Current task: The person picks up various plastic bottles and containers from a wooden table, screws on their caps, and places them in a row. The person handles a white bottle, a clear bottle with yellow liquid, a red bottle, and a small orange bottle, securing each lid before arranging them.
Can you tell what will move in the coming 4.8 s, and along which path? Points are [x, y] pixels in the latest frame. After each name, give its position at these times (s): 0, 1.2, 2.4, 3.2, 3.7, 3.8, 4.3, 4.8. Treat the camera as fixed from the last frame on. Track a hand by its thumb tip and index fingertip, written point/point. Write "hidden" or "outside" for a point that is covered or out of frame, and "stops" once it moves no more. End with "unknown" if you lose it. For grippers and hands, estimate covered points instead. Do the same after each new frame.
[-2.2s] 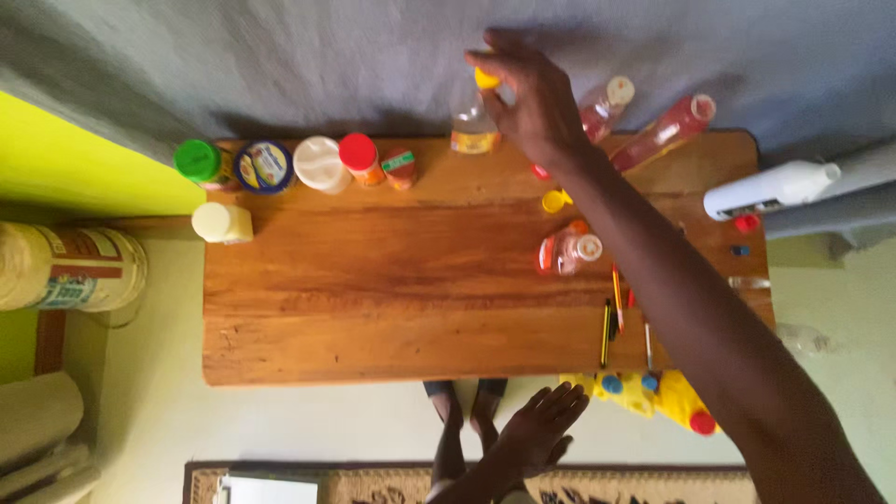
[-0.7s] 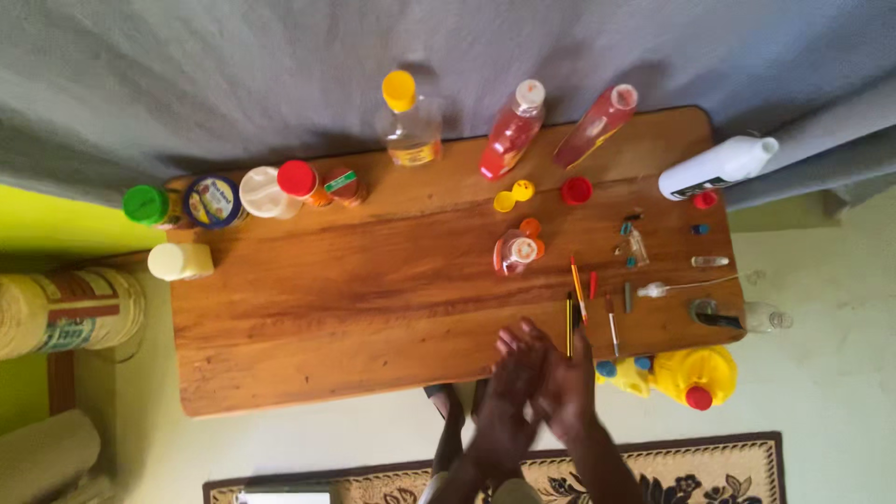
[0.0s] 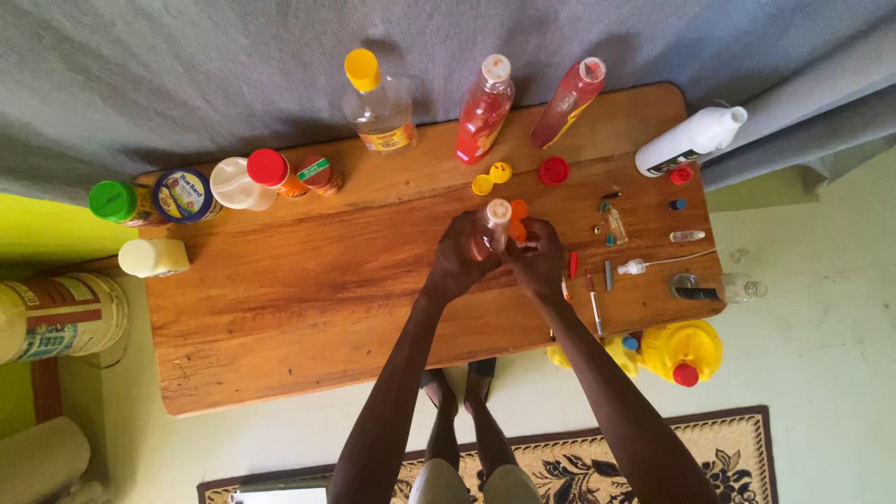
small chili sauce bottle with orange label: [489, 234] [496, 241] [498, 248] [523, 242] [522, 248] [522, 250] [511, 241] [496, 247]
orange flip-top cap: [518, 224] [515, 162] [518, 182] [544, 166] [548, 177] [549, 178] [545, 167] [533, 173]
left hand: [502, 254]/[486, 220] [510, 256]/[500, 224] [515, 258]/[498, 235] [513, 282]/[526, 259] [526, 311]/[531, 284] [529, 311]/[532, 283] [521, 299]/[477, 220] [465, 279]/[500, 245]
right hand: [506, 239]/[523, 221] [540, 175]/[516, 154] [534, 185]/[500, 171] [569, 167]/[535, 162] [565, 192]/[523, 173] [568, 188]/[525, 167] [547, 173]/[520, 142] [543, 163]/[509, 156]

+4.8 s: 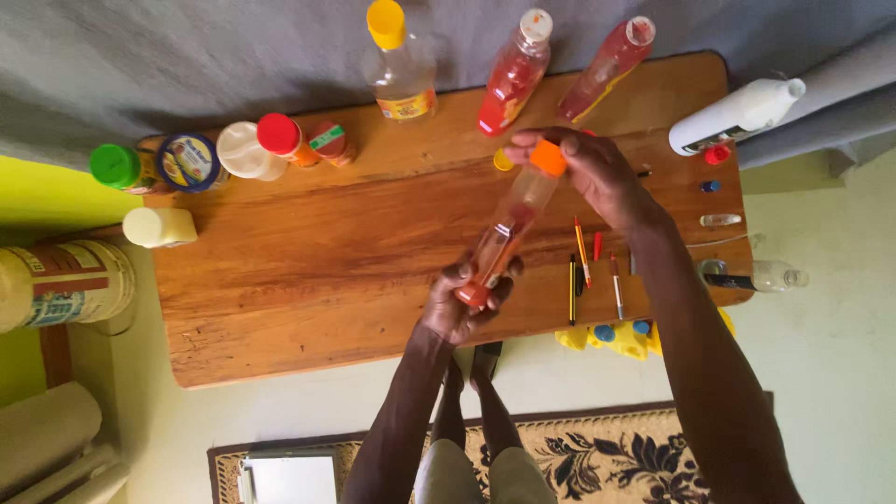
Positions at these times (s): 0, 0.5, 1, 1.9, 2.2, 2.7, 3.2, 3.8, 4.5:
small chili sauce bottle with orange label: [505, 234] [508, 229] [498, 248] [413, 184] [406, 146] [401, 134] [402, 131] [438, 198] [409, 253]
orange flip-top cap: [549, 157] [521, 149] [499, 186] [384, 150] [392, 118] [394, 112] [395, 109] [405, 140] [392, 253]
left hand: [473, 267]/[509, 231] [499, 261]/[516, 239] [516, 271]/[504, 262] [434, 200]/[421, 170] [427, 167]/[416, 135] [423, 153]/[411, 124] [413, 169]/[384, 126] [445, 221]/[437, 190] [402, 272]/[397, 244]
right hand: [559, 146]/[523, 137] [527, 135]/[522, 129] [504, 174]/[504, 171] [475, 264]/[472, 251] [475, 264]/[472, 250] [474, 267]/[471, 249] [475, 265]/[472, 247] [486, 249]/[478, 242] [436, 271]/[436, 254]

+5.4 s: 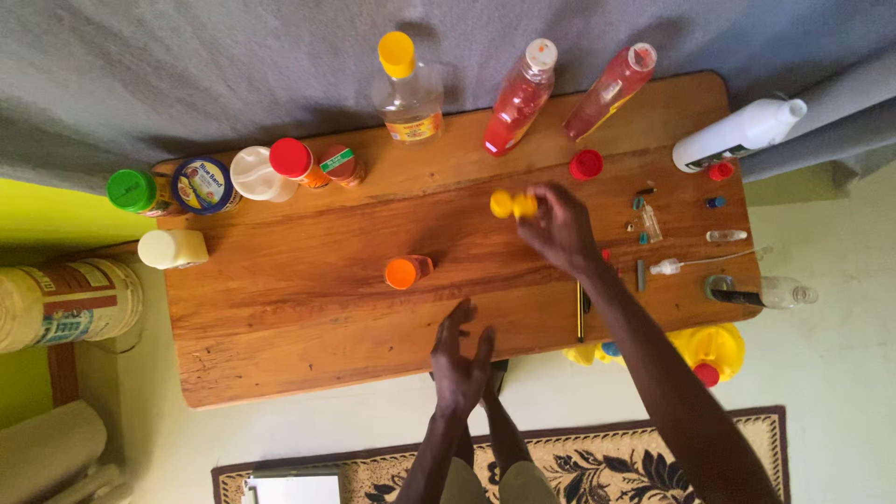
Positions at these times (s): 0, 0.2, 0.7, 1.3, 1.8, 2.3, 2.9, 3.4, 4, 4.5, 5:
yellow flip-top cap: [514, 204] [505, 273] [486, 298] [504, 359] [513, 356] [479, 310] [484, 214] [490, 217] [510, 188] [528, 189] [536, 185]
clear bottle of red sauce with yellow label: [519, 101] [519, 101] [519, 101] [518, 106] [522, 197] [527, 248] [543, 287] [545, 288] [536, 278] stops
left hand: [490, 332]/[468, 303] [513, 298]/[477, 255] [498, 302]/[492, 292] [497, 352]/[504, 352] [505, 343]/[511, 347] [448, 297]/[479, 300] [475, 200]/[468, 206] [481, 203]/[469, 209] [476, 183]/[445, 159] [486, 194]/[506, 162] [505, 188]/[502, 165]
right hand: [520, 221]/[527, 194] [514, 284]/[514, 254] [497, 312]/[488, 281] [486, 143]/[535, 78] [498, 213]/[511, 180] [516, 246]/[509, 227] [514, 307]/[513, 261] [514, 302]/[512, 258] [516, 294]/[516, 253] [513, 286]/[515, 245] [511, 279]/[528, 237]

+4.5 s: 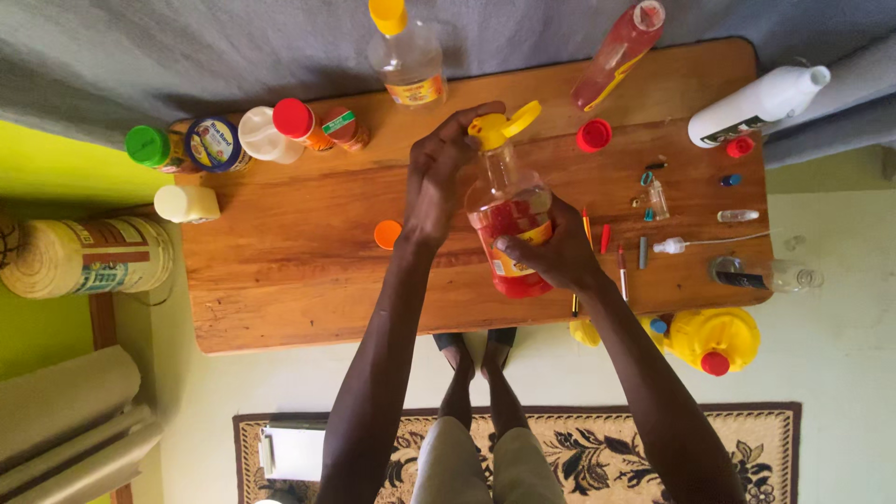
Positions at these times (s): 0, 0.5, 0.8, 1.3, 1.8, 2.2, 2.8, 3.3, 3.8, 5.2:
yellow flip-top cap: [497, 129] [504, 127] [490, 141] [487, 139] [472, 156] [525, 183] [553, 26] [423, 36] [409, 49] [410, 73]
clear bottle of red sauce with yellow label: [511, 224] [516, 221] [527, 218] [516, 232] [510, 241] [523, 279] [530, 167] [448, 120] [422, 92] [424, 111]
left hand: [472, 146]/[493, 115] [491, 141]/[491, 119] [531, 149]/[490, 129] [525, 139]/[502, 132] [477, 128]/[487, 133] [540, 184]/[515, 160] [508, 233]/[520, 221] [456, 194]/[441, 170] [435, 134]/[412, 88] [437, 148]/[379, 80]
right hand: [501, 244]/[507, 206] [499, 237]/[519, 197] [490, 232]/[534, 209] [487, 249]/[513, 214] [482, 258]/[509, 223] [512, 279]/[523, 256] [560, 176]/[545, 160] [451, 179]/[467, 97] [427, 129]/[435, 74] [430, 146]/[448, 66]

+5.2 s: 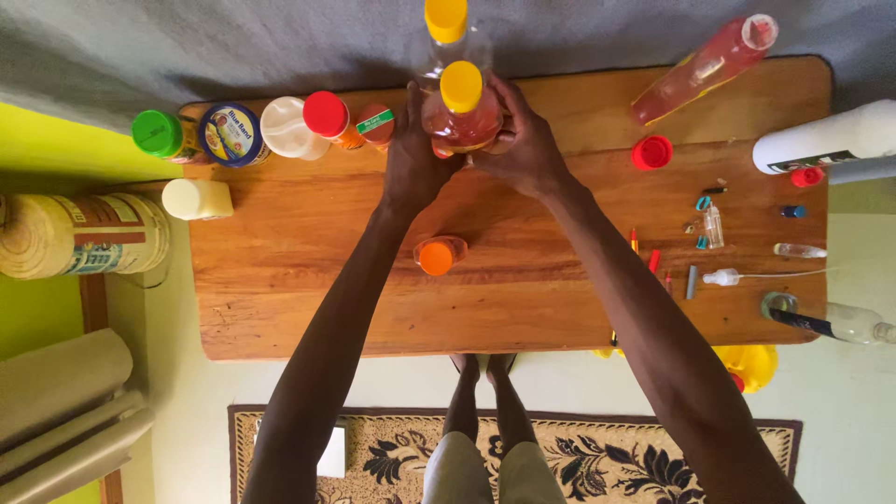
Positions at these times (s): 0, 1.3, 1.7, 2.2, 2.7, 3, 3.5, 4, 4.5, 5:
yellow flip-top cap: [461, 85] [443, 75] [425, 81] stops
clear bottle of red sauce with yellow label: [463, 119] [452, 111] [441, 120] stops
wide red bottle cap: [651, 153] [651, 153] [651, 153] [651, 153] [651, 153] [651, 153] [662, 154] [662, 145] [617, 190] [603, 240]
Zesta ketchup squeeze bottle: [701, 71] [701, 71] [701, 71] [701, 71] [701, 71] [701, 71] [701, 71] [701, 71] [701, 71] [709, 91]
left hand: [470, 157]/[410, 79] [453, 154]/[402, 78] [415, 188]/[380, 139] [431, 321]/[424, 287] [484, 354]/[475, 312] [489, 349]/[483, 312] [595, 300]/[574, 257] [597, 230]/[578, 201] [580, 183]/[596, 183] [565, 229]/[577, 233]
right hand: [466, 157]/[492, 67] [457, 150]/[477, 62] [481, 165]/[519, 98] [486, 312]/[504, 279] [475, 361]/[475, 319] [481, 348]/[474, 316] [621, 161]/[664, 129] [625, 154]/[652, 135] [658, 153]/[670, 135] [679, 105]/[703, 42]

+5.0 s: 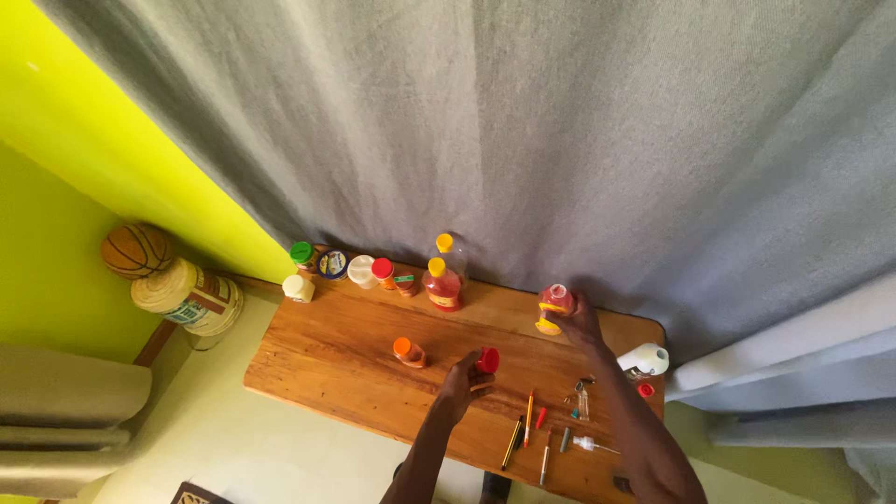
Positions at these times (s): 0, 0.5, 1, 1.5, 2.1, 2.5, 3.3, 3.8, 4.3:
wide red bottle cap: [487, 360] [476, 309] [471, 254] [493, 243] [477, 240] [442, 242] [350, 216] [328, 202] [324, 189]
Zesta ketchup squeeze bottle: [553, 309] [525, 308] [521, 301] [525, 301] [513, 299] [491, 292] [398, 287] [379, 270] [352, 263]
left hand: [475, 354]/[485, 363] [468, 307]/[474, 302] [466, 256]/[468, 236] [492, 248]/[492, 235] [480, 237]/[485, 234] [449, 228]/[453, 225] [342, 223]/[365, 197] [340, 205]/[343, 189] [325, 218]/[315, 183]
right hand: [541, 312]/[559, 290] [520, 285]/[520, 277] [508, 278]/[504, 262] [502, 286]/[502, 271] [489, 282]/[488, 266] [459, 277]/[465, 249] [373, 251]/[367, 243] [335, 252]/[368, 220] [334, 228]/[344, 207]

